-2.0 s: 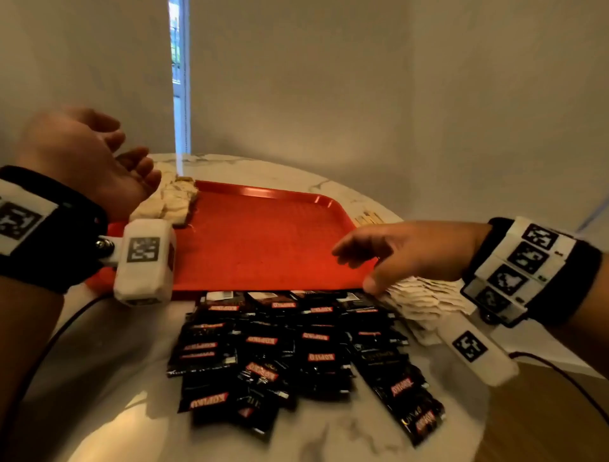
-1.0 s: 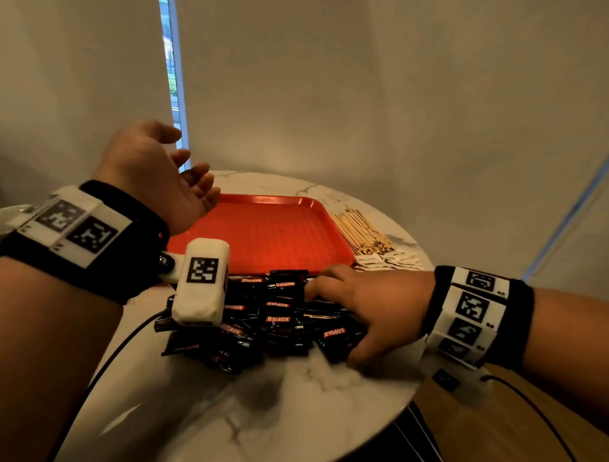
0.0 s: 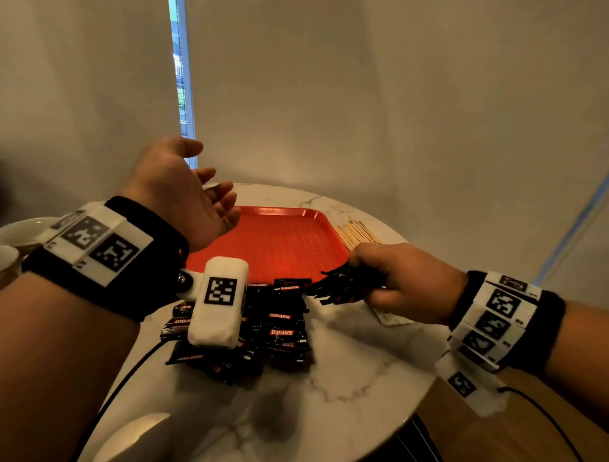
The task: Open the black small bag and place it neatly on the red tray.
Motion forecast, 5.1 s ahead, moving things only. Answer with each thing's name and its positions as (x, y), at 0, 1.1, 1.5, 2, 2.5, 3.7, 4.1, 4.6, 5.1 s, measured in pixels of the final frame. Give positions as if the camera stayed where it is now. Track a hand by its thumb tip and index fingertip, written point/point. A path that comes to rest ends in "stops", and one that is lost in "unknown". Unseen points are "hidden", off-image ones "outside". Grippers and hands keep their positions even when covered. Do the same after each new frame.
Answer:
bunch of black coffee sachets: (344, 284) (223, 168) (198, 135) (183, 175) (189, 189) (181, 189) (175, 185) (176, 180) (178, 190)
left hand: (205, 147)/(220, 168) (206, 120)/(244, 141) (192, 101)/(220, 123) (177, 144)/(203, 160) (180, 161)/(209, 177) (180, 167)/(199, 169) (181, 164)/(202, 173) (173, 160)/(198, 163) (175, 171)/(193, 172)
right hand: (361, 291)/(346, 273) (219, 199)/(232, 142) (190, 165)/(201, 117) (182, 179)/(188, 160) (188, 214)/(198, 179) (197, 188)/(186, 173) (191, 187)/(187, 171) (193, 186)/(195, 174) (211, 162)/(190, 172)

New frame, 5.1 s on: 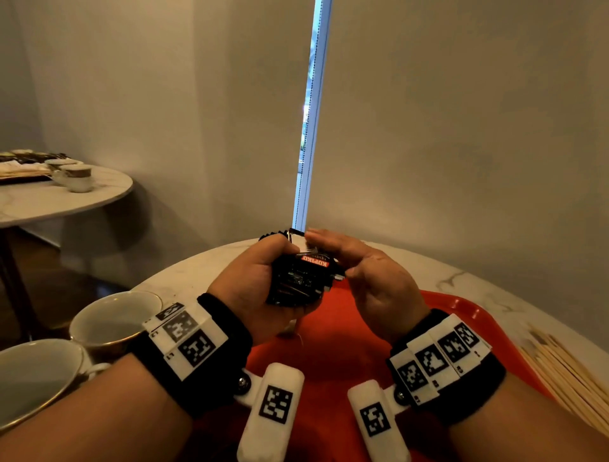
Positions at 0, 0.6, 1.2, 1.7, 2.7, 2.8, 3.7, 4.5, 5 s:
bunch of black coffee sachets: (298, 274) (281, 264) (270, 276) (270, 280) (271, 277) (272, 277) (281, 286) (289, 296) (271, 280)
black coffee sachet: hidden (348, 244) (327, 301) (318, 302) stops
black coffee sachet: hidden hidden hidden hidden hidden hidden hidden (304, 277) (353, 250)
left hand: (301, 251)/(320, 248) (287, 244)/(304, 241) (272, 253)/(291, 256) (272, 256)/(276, 254) (273, 252)/(286, 249) (272, 253)/(285, 251) (282, 260)/(307, 262) (297, 260)/(317, 268) (276, 240)/(295, 256)
right hand: (351, 239)/(317, 248) (352, 257)/(350, 251) (346, 307)/(344, 307) (339, 307)/(334, 297) (350, 357)/(370, 335) (353, 358)/(369, 329) (365, 251)/(362, 267) (329, 279)/(323, 263) (363, 270)/(370, 265)

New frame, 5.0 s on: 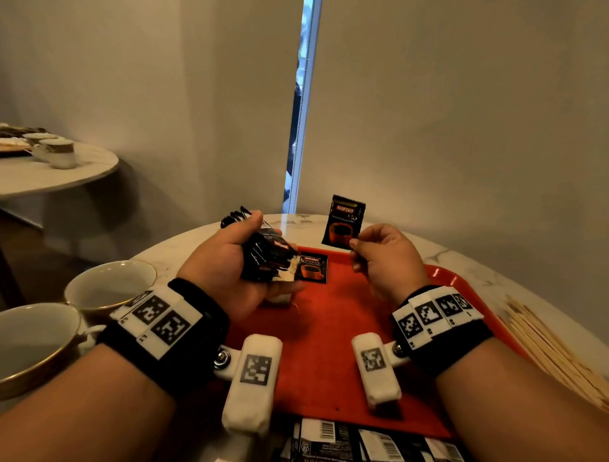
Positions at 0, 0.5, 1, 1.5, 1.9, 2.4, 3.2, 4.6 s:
bunch of black coffee sachets: (264, 250) (258, 248) (256, 248) (257, 249) (258, 250) (263, 253) (281, 271) (264, 257)
black coffee sachet: (344, 222) (339, 269) (341, 273) (340, 273) (341, 275) stops
black coffee sachet: hidden hidden hidden hidden hidden hidden (302, 238) (312, 275)
left hand: (268, 211)/(287, 227) (265, 211)/(278, 229) (264, 210)/(277, 230) (266, 212)/(279, 232) (266, 212)/(280, 232) (268, 228)/(280, 224) (291, 236)/(306, 238) (264, 223)/(278, 237)
right hand: (353, 243)/(360, 238) (356, 279)/(349, 275) (359, 280)/(352, 276) (359, 281)/(354, 274) (356, 275)/(355, 279) (359, 264)/(356, 268) (323, 241)/(313, 220) (331, 285)/(326, 276)

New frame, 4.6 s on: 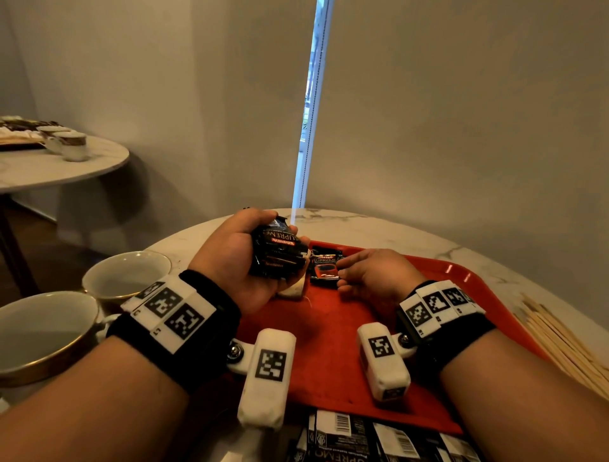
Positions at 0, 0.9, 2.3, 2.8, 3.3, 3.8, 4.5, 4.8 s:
bunch of black coffee sachets: (278, 250) (278, 250) (279, 253) (292, 258) (296, 264) (291, 260) (280, 253) (278, 253)
black coffee sachet: hidden hidden hidden (307, 240) (312, 245) (334, 223) (359, 264) (354, 267)
left hand: (278, 215)/(293, 229) (279, 214)/(293, 225) (281, 212)/(289, 222) (299, 223)/(315, 228) (308, 224)/(322, 235) (296, 211)/(311, 226) (284, 201)/(292, 219) (284, 201)/(292, 219)
right hand: (343, 279)/(338, 271) (340, 276)/(336, 269) (334, 260)/(328, 262) (328, 248)/(315, 219) (322, 254)/(319, 239) (341, 228)/(346, 222) (372, 263)/(372, 263) (368, 268)/(368, 268)

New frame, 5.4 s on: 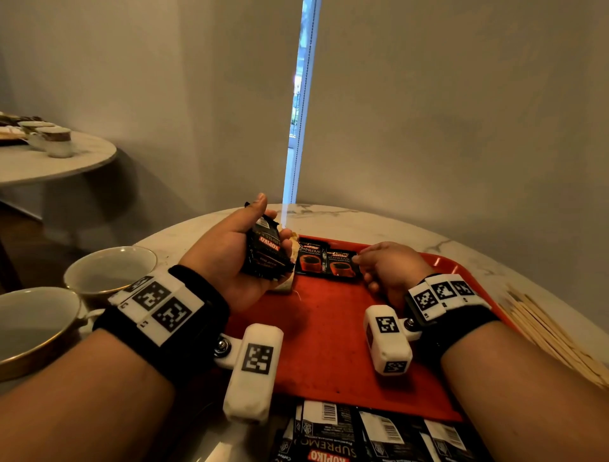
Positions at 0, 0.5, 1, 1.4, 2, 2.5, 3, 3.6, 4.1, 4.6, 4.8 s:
bunch of black coffee sachets: (266, 246) (267, 248) (264, 248) (263, 248) (266, 248) (274, 254) (279, 257) (262, 246) stops
black coffee sachet: hidden hidden hidden hidden hidden (292, 226) (300, 233) (322, 245) (313, 258) (309, 260) (309, 262)
left hand: (271, 194)/(278, 213) (271, 197)/(280, 215) (266, 190)/(279, 215) (266, 193)/(278, 214) (267, 219)/(284, 210) (279, 215)/(301, 222) (289, 217)/(306, 229) (265, 202)/(274, 211) stops
right hand: (357, 263)/(360, 262) (357, 276)/(355, 266) (351, 272)/(349, 262) (347, 281)/(342, 264) (349, 248)/(347, 240) (324, 239)/(311, 215) (322, 235)/(315, 222) (338, 250)/(339, 240) (331, 266)/(331, 252) (322, 260)/(323, 257) (324, 263)/(324, 262)

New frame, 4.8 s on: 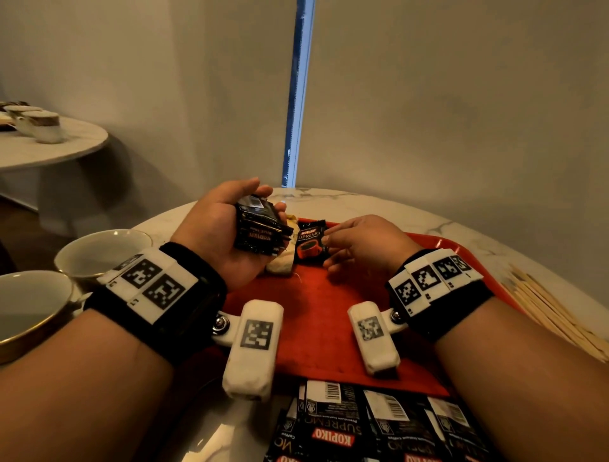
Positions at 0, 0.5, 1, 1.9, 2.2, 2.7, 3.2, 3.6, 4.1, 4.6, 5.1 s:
bunch of black coffee sachets: (261, 227) (261, 233) (267, 235) (264, 230) (277, 242) (276, 245) (258, 229) (258, 231) (259, 232) (261, 235) (268, 237)
black coffee sachet: hidden hidden (290, 207) (329, 231) (322, 254) (319, 247) (339, 197) (346, 240) (343, 248) stops
left hand: (264, 181)/(277, 191) (247, 163)/(281, 201) (277, 202)/(296, 198) (287, 202)/(289, 188) (297, 224)/(304, 194) (302, 225)/(300, 197) (274, 187)/(270, 187) (270, 190)/(268, 193) (271, 191)/(272, 202) (271, 194)/(276, 205) (264, 213)/(284, 201)
right hand: (325, 245)/(324, 244) (336, 236)/(331, 240) (319, 227)/(310, 199) (330, 200)/(330, 197) (317, 224)/(319, 219) (315, 218)/(316, 214) (348, 198)/(344, 195) (362, 240)/(360, 239) (356, 246)/(359, 243) (358, 243)/(358, 246) (372, 206)/(375, 211)

